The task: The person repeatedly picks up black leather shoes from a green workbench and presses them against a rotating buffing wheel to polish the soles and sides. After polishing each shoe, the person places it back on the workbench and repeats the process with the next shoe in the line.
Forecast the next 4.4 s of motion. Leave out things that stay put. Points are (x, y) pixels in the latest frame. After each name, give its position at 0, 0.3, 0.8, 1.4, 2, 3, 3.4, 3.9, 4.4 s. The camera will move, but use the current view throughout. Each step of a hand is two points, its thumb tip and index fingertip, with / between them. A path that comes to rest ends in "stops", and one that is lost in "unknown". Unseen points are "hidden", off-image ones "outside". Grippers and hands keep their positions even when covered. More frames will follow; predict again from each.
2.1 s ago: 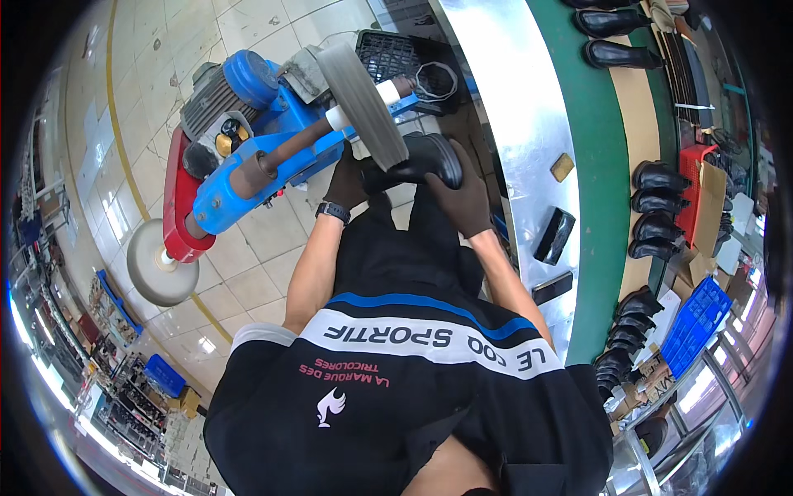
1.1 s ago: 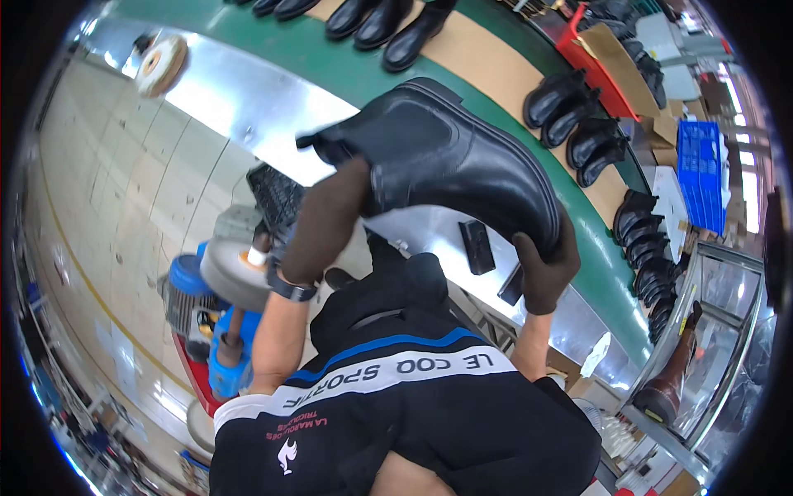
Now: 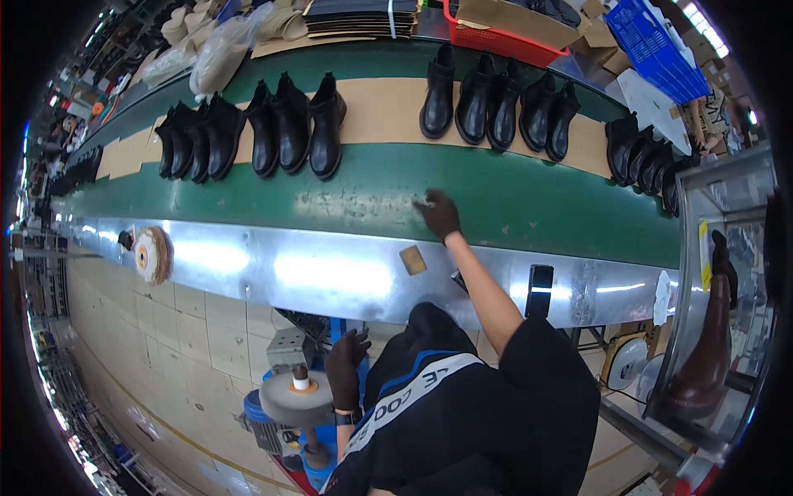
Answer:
black polishing wax block: (461, 281) (461, 281) (474, 286) (360, 379) (360, 395) (359, 393) (458, 275) hidden hidden
black leather ankle boot: (326, 128) (326, 128) (326, 128) (326, 128) (326, 128) (326, 128) (326, 128) (326, 128) (347, 140)
left hand: (349, 342)/(357, 332) (364, 371)/(365, 356) (379, 412)/(376, 401) (391, 376)/(383, 369) (390, 381)/(377, 389) (382, 397)/(371, 385) (377, 400)/(373, 390) (354, 403)/(356, 399) (338, 388)/(343, 376)
right hand: (414, 203)/(425, 190) (418, 262)/(440, 234) (477, 294)/(495, 269) (380, 377)/(367, 350) (377, 397)/(364, 368) (371, 399)/(363, 366) (455, 289)/(467, 269) (392, 203)/(409, 174) (334, 149)/(352, 130)

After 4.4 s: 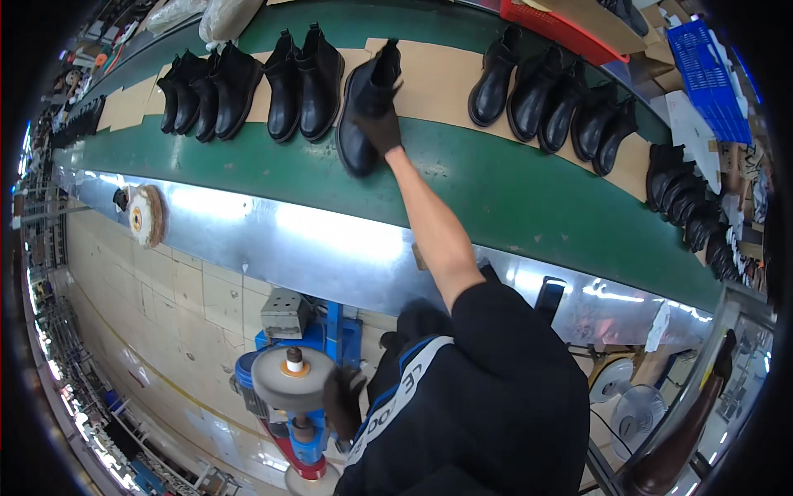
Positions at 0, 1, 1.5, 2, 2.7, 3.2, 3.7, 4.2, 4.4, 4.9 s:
black leather ankle boot: (367, 109) (391, 433) (389, 375) (379, 370) (368, 380) (375, 360) (366, 374) (329, 389) (340, 393) (340, 382)
left hand: (332, 378)/(338, 363) (336, 416)/(358, 398) (357, 364)/(347, 345) (322, 365)/(338, 341) (338, 356)/(348, 338) (356, 347)/(346, 339) (338, 383)/(341, 378) (285, 402)/(286, 400) (287, 398)/(289, 397) (300, 400)/(303, 400)
right hand: (351, 118)/(373, 96) (436, 448)/(390, 426) (413, 389)/(406, 381) (397, 397)/(386, 382) (378, 391)/(349, 386) (385, 386)/(379, 367) (368, 375)/(373, 372) (356, 357)/(357, 366) (364, 358)/(365, 369) (366, 351)/(364, 354)

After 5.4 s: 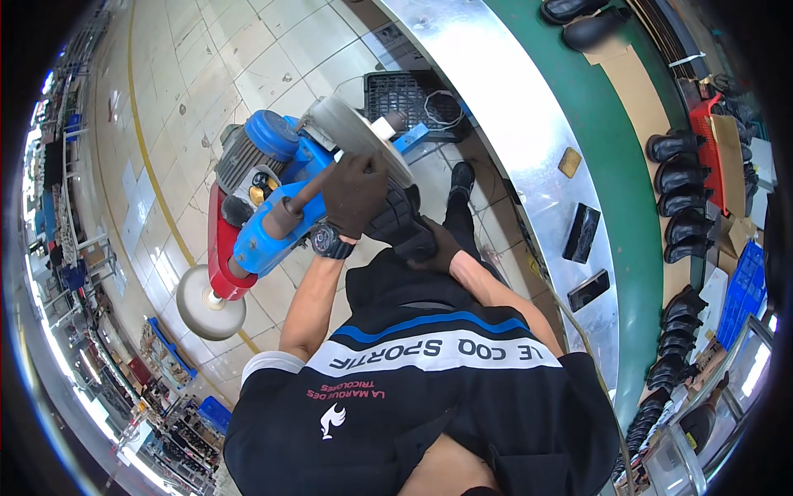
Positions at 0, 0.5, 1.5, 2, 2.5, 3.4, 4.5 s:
black leather ankle boot: (396, 217) (380, 206) (428, 202) (429, 216) (434, 234) (436, 235) (456, 220)
left hand: (373, 166)/(377, 159) (339, 174)/(342, 161) (474, 263)/(480, 255) (388, 177)/(396, 174) (386, 195)/(395, 187) (404, 199)/(415, 188) (416, 195)/(417, 171)
right hand: (422, 218)/(409, 225) (433, 187)/(434, 199) (429, 206)/(423, 206) (421, 199)/(409, 207) (427, 231)/(423, 227) (448, 248)/(442, 208) (493, 226)/(442, 219)

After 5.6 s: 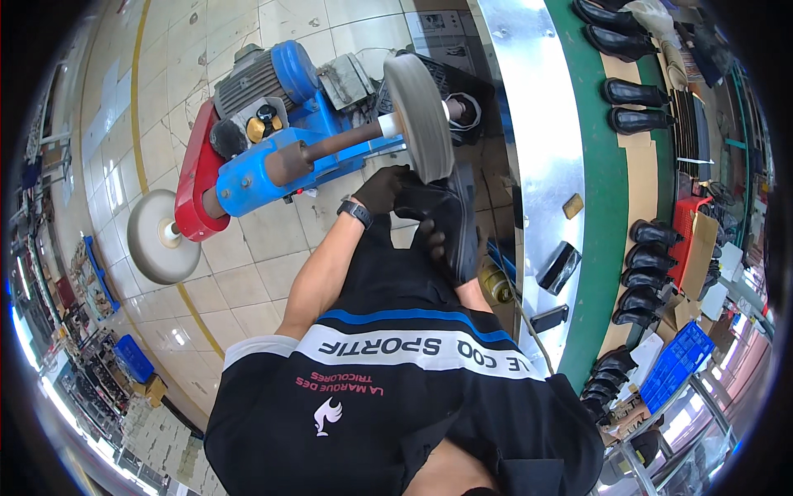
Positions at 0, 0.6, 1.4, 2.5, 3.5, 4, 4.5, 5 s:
black leather ankle boot: (444, 217) (430, 202) (516, 233) (699, 233) (663, 207) (654, 228) stops
black leather ankle boot: (638, 120) (638, 120) (638, 120) (638, 120) (638, 120) (638, 120) (642, 140) (654, 229)
left hand: (409, 193)/(422, 183) (403, 191)/(415, 178) (475, 214)/(489, 202) (690, 206)/(676, 179) (690, 230)/(702, 222) (549, 193)/(544, 182) (558, 181)/(556, 169) (593, 196)/(594, 172)
right hand: (485, 229)/(446, 209) (468, 206)/(429, 190) (558, 261)/(533, 245) (675, 331)/(675, 270) (644, 211)/(643, 210) (628, 213)/(622, 229) (640, 127)/(644, 140) (625, 257)/(643, 235)

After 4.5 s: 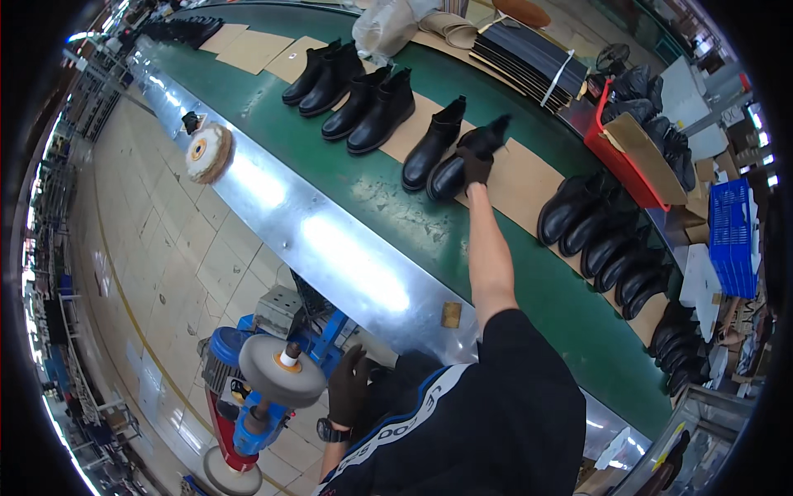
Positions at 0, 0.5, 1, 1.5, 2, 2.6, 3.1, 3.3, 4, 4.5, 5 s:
black leather ankle boot: (463, 161) (397, 388) (366, 455) (374, 410) (364, 388) (354, 427) (352, 420) (361, 408) (339, 407) (333, 415) (336, 428)
left hand: (364, 362)/(361, 349) (340, 399)/(354, 357) (346, 450)/(349, 426) (314, 375)/(334, 362) (307, 368)/(324, 350) (323, 386)/(340, 375) (326, 376)/(342, 365) (352, 382)/(341, 371) (309, 410)/(310, 405) (290, 400)/(291, 403) (338, 414)/(334, 413)
right hand: (449, 154)/(474, 147) (415, 410)/(403, 393) (408, 471)/(374, 448) (386, 423)/(377, 417) (377, 405)/(374, 400) (366, 450)/(335, 429) (362, 432)/(335, 414) (364, 441)/(351, 411) (348, 386)/(345, 395) (363, 417)/(363, 401) (343, 433)/(335, 418)

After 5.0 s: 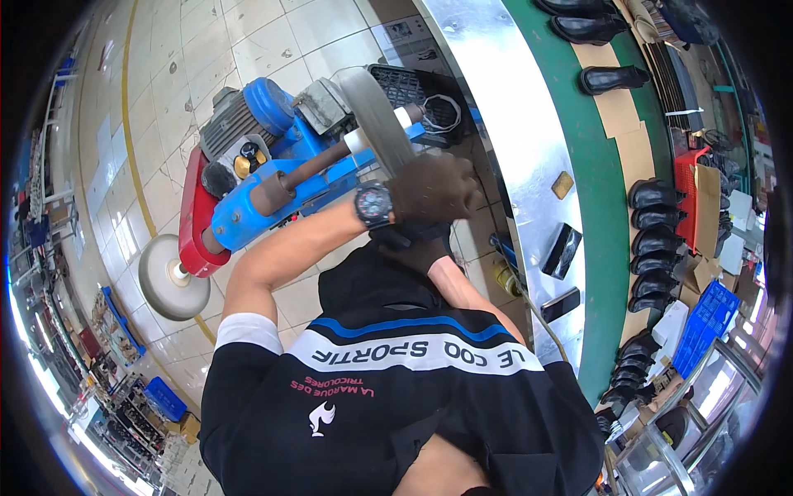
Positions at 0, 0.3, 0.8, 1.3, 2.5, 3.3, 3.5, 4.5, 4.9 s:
black leather ankle boot: (415, 227) (427, 212) (427, 212) (419, 239) (429, 211) (412, 215) (411, 199) (420, 219) (418, 233)
left hand: (466, 201)/(461, 197) (475, 291)/(475, 283) (388, 161)/(408, 167) (380, 215)/(375, 204) (387, 177)/(407, 174) (376, 210)/(383, 190) (379, 197)/(390, 182) (376, 206)/(383, 195) (385, 208)/(395, 199)
right hand: (387, 246)/(389, 222) (439, 223)/(428, 221) (425, 197)/(411, 198) (419, 254)/(434, 218) (468, 227)/(430, 218) (446, 213)/(413, 210) (435, 192)/(408, 190) (448, 217)/(419, 218) (457, 247)/(434, 246)

